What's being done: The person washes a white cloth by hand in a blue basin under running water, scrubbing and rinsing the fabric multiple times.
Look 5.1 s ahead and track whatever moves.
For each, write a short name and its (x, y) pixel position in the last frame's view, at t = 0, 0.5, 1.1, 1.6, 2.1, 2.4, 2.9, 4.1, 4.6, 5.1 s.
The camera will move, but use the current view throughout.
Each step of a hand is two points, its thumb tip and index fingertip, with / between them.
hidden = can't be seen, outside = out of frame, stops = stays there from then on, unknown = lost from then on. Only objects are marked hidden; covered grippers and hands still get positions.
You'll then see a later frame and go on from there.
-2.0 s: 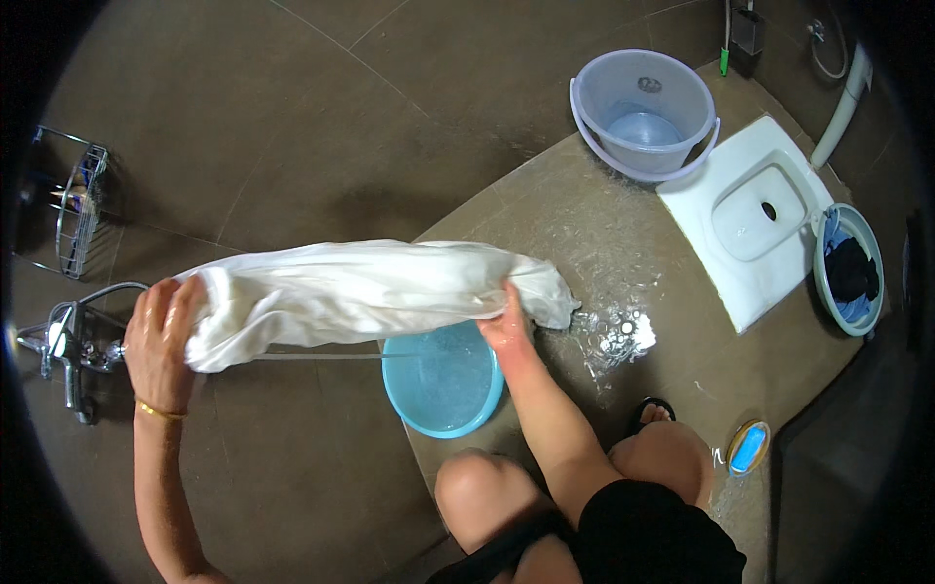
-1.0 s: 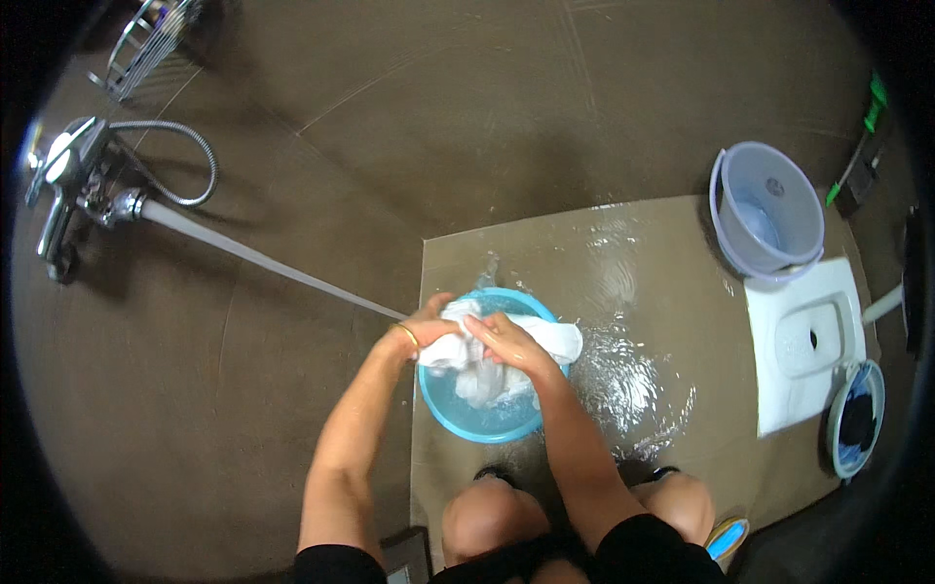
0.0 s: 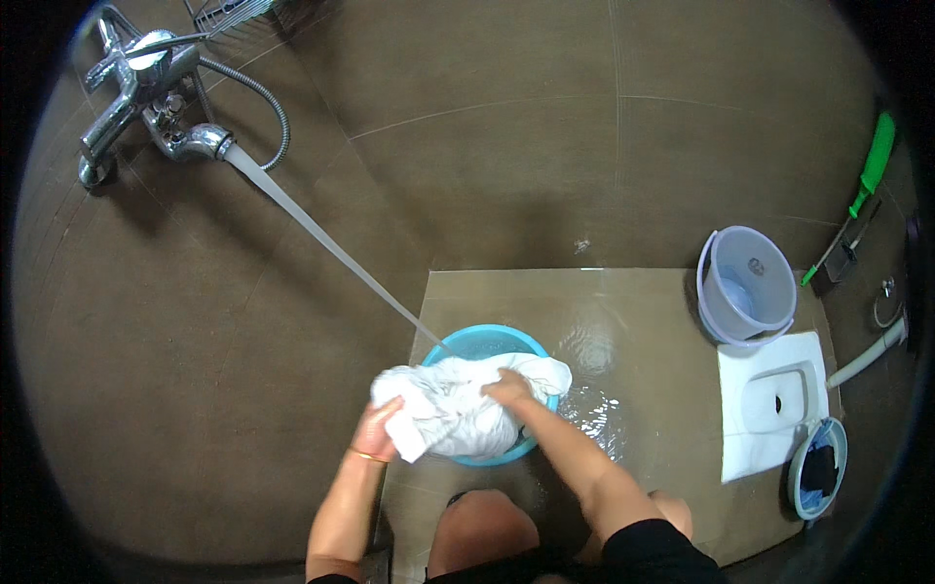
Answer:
white cloth: (456, 404) (270, 250) (475, 403) (487, 404) (487, 413) (498, 397) (479, 395) (496, 432) (491, 421) (486, 398)
left hand: (395, 400)/(405, 384) (115, 260)/(133, 229) (429, 400)/(422, 379) unknown
right hand: (479, 384)/(492, 374) (357, 27)/(335, 38) (499, 349)/(488, 330) (509, 421)/(487, 404) (505, 432)/(496, 421) (499, 409)/(493, 394) (552, 358)/(546, 340) (495, 385)/(494, 374) (498, 348)/(500, 349) (541, 323)/(536, 324)

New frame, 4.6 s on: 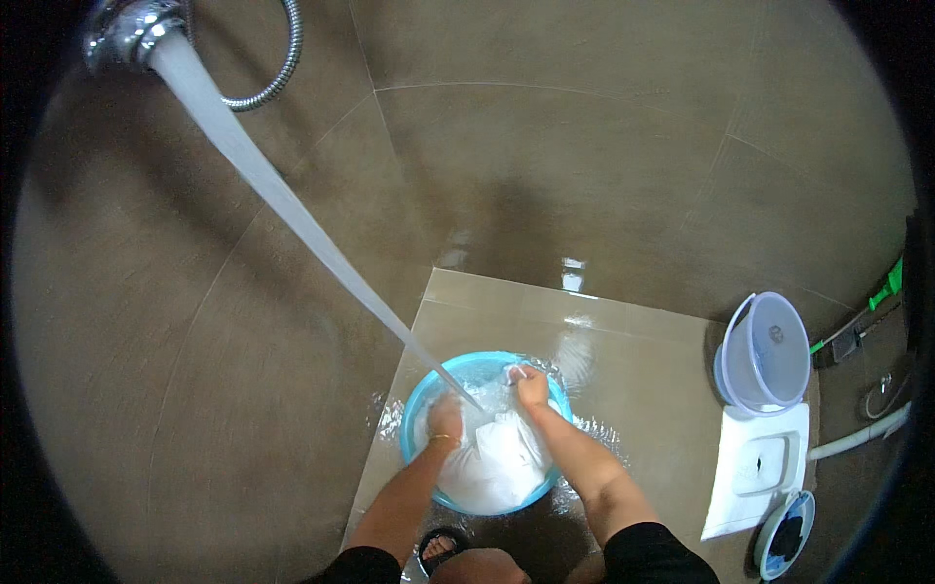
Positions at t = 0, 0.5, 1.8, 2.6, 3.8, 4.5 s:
white cloth: (489, 451) (492, 432) (490, 469) (493, 409) (604, 412) (553, 430)
left hand: (459, 407)/(454, 399) (407, 395)/(409, 385) (486, 456)/(459, 418) (403, 332)/(406, 330) (611, 275)/(592, 254) (649, 468)/(690, 393)
right hand: (511, 373)/(512, 373) (571, 360)/(564, 358) (503, 449)/(502, 417) (551, 300)/(542, 288) (661, 203)/(646, 175) (513, 439)/(547, 359)

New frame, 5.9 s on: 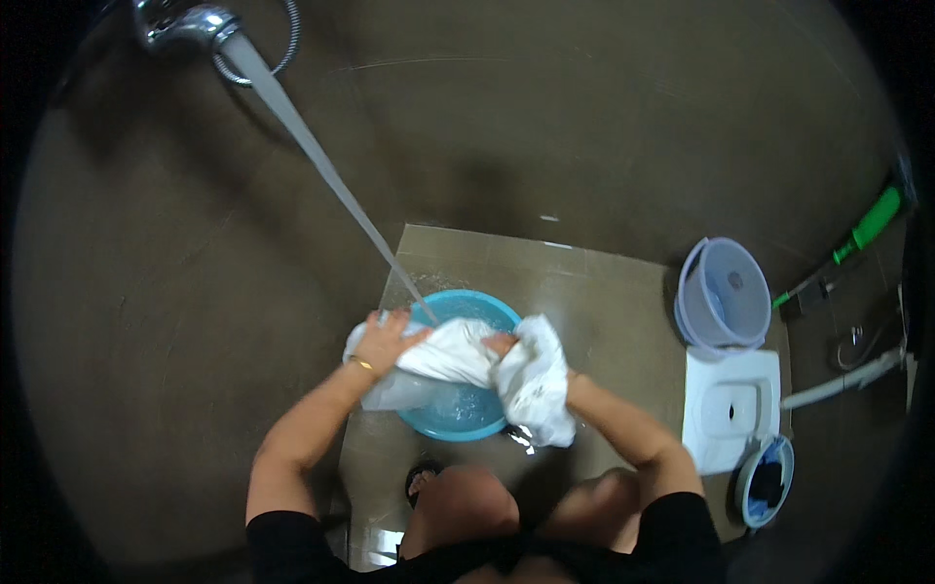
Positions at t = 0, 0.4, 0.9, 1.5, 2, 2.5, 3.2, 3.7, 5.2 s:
white cloth: (467, 362) (457, 382) (450, 372) (561, 298) (530, 358) (508, 351) (601, 239) (409, 425) (299, 444)
light blue plastic basin: (460, 366) (460, 366) (460, 366) (460, 366) (460, 366) (460, 366) (460, 366) (460, 366) (616, 294)
left hand: (399, 344)/(430, 330) (453, 390)/(452, 364) (466, 387)/(460, 360) (516, 392)/(498, 323) (497, 400)/(490, 346) (479, 397)/(479, 356) (458, 301)/(455, 289) (274, 460)/(224, 398) (206, 406)/(215, 399)
right hand: (494, 355)/(496, 346) (489, 374)/(488, 358) (486, 401)/(487, 373) (635, 277)/(618, 243) (622, 337)/(616, 322) (572, 340)/(574, 318) (733, 279)/(705, 229) (526, 383)/(465, 431) (570, 352)/(566, 344)

